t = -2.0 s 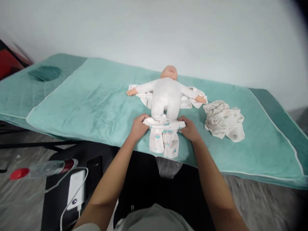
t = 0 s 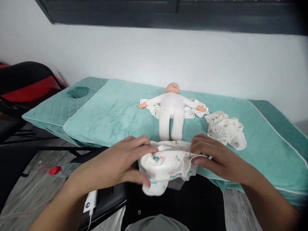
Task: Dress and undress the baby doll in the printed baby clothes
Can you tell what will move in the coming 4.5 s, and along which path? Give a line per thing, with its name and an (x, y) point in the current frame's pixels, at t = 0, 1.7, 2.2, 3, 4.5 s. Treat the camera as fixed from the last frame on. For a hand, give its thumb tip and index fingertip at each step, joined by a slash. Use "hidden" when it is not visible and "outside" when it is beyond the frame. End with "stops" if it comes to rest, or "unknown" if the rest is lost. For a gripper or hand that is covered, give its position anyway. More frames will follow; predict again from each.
baby doll: (172, 106) (172, 105) (137, 93) (130, 94) (130, 94)
teal-print baby pants: (166, 164) (154, 136) (154, 136) (151, 131) (105, 171)
teal-print baby top: (190, 112) (190, 112) (190, 112) (171, 111) (91, 193)
left hand: (148, 182)/(160, 158) (169, 109)/(174, 114) (131, 95)/(138, 98) (148, 121)/(150, 117) (107, 173)/(97, 171)

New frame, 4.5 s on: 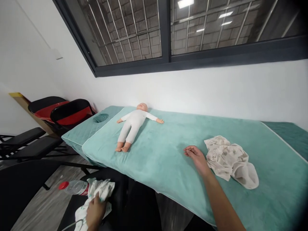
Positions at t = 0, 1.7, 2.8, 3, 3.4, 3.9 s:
teal-print baby pants: (99, 192) (102, 180) stops
teal-print baby top: (85, 214) (91, 204) stops
cream beige-print baby top: (221, 156) (221, 156) (245, 165) (226, 167) (188, 140) (164, 133)
cream beige-print baby pants: (244, 172) (244, 172) (290, 170) outside (233, 177) (233, 177)
left hand: (105, 196)/(98, 191) (169, 200)/(174, 196) (217, 164)/(217, 164) (198, 146)/(198, 148) (165, 111)/(165, 114) (143, 100)/(138, 96)
right hand: (187, 149)/(186, 150) (194, 150)/(193, 150) (289, 163)/(293, 162) outside (232, 147)/(239, 133) (190, 136)/(187, 131)

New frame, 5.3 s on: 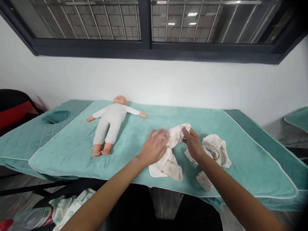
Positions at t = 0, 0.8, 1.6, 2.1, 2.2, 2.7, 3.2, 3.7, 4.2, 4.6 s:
cream beige-print baby top: (168, 157) (165, 157) (165, 151) (160, 148) (151, 144) (154, 131) (166, 141) (163, 139) (161, 136) (162, 136)
left hand: (166, 149)/(170, 137) (155, 140)/(155, 139) (161, 146)/(159, 141) (151, 121)/(152, 115) (148, 130)/(146, 119) (136, 114)/(140, 107) (139, 121)/(137, 125) (145, 118)/(144, 119) (149, 120)/(149, 115) (157, 129)/(159, 124)
right hand: (184, 128)/(180, 130) (194, 131)/(193, 131) (179, 145)/(177, 144) (159, 132)/(157, 128) (160, 123)/(155, 125) (175, 120)/(169, 120) (178, 122)/(183, 127) (176, 118)/(179, 121) (172, 119)/(174, 120) (179, 126)/(183, 129)

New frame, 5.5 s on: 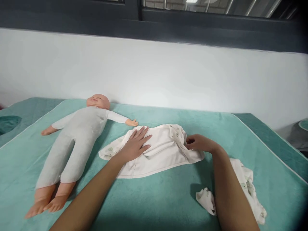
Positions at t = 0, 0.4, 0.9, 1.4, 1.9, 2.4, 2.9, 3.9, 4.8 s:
right hand: (187, 147)/(191, 148) (193, 130)/(194, 133) (196, 141)/(204, 143) (193, 140)/(198, 143) (201, 128)/(203, 128) (199, 130)/(202, 131) (209, 125)/(211, 123) (195, 127)/(197, 126) (189, 128)/(187, 124)

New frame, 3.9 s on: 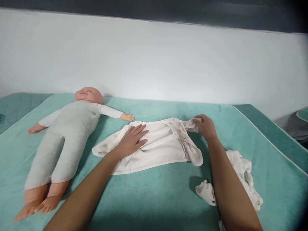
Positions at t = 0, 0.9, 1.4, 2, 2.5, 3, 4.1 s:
cream beige-print baby top: (155, 146) (155, 146) (156, 145) (147, 146) (147, 146) (142, 145) (152, 143)
left hand: (147, 141)/(149, 132) (147, 141)/(150, 132) (147, 141)/(150, 132) (145, 135)/(149, 130) (146, 133)/(146, 125) (111, 138)/(111, 138) (129, 173)/(133, 167)
right hand: (195, 120)/(196, 119) (188, 121)/(186, 117) (190, 118)/(187, 115) (149, 144)/(148, 132) (156, 133)/(160, 123) (154, 139)/(151, 138) (172, 163)/(175, 155)

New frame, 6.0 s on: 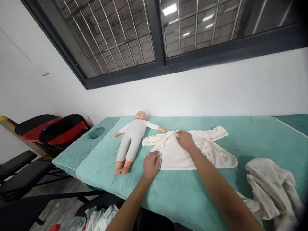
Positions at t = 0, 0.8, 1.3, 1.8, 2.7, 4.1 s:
baby doll: (135, 132) (135, 132) (135, 133) (165, 139) (189, 146) (189, 146)
cream beige-print baby top: (180, 151) (187, 156) (187, 156) (187, 156) (165, 161) (168, 156)
left hand: (156, 159)/(160, 157) (125, 139)/(125, 138) (127, 136)/(134, 137) (156, 144)/(160, 139) (161, 139)/(165, 136) (165, 137)/(165, 137)
right hand: (179, 137)/(177, 134) (147, 121)/(149, 122) (139, 120)/(139, 122) unknown

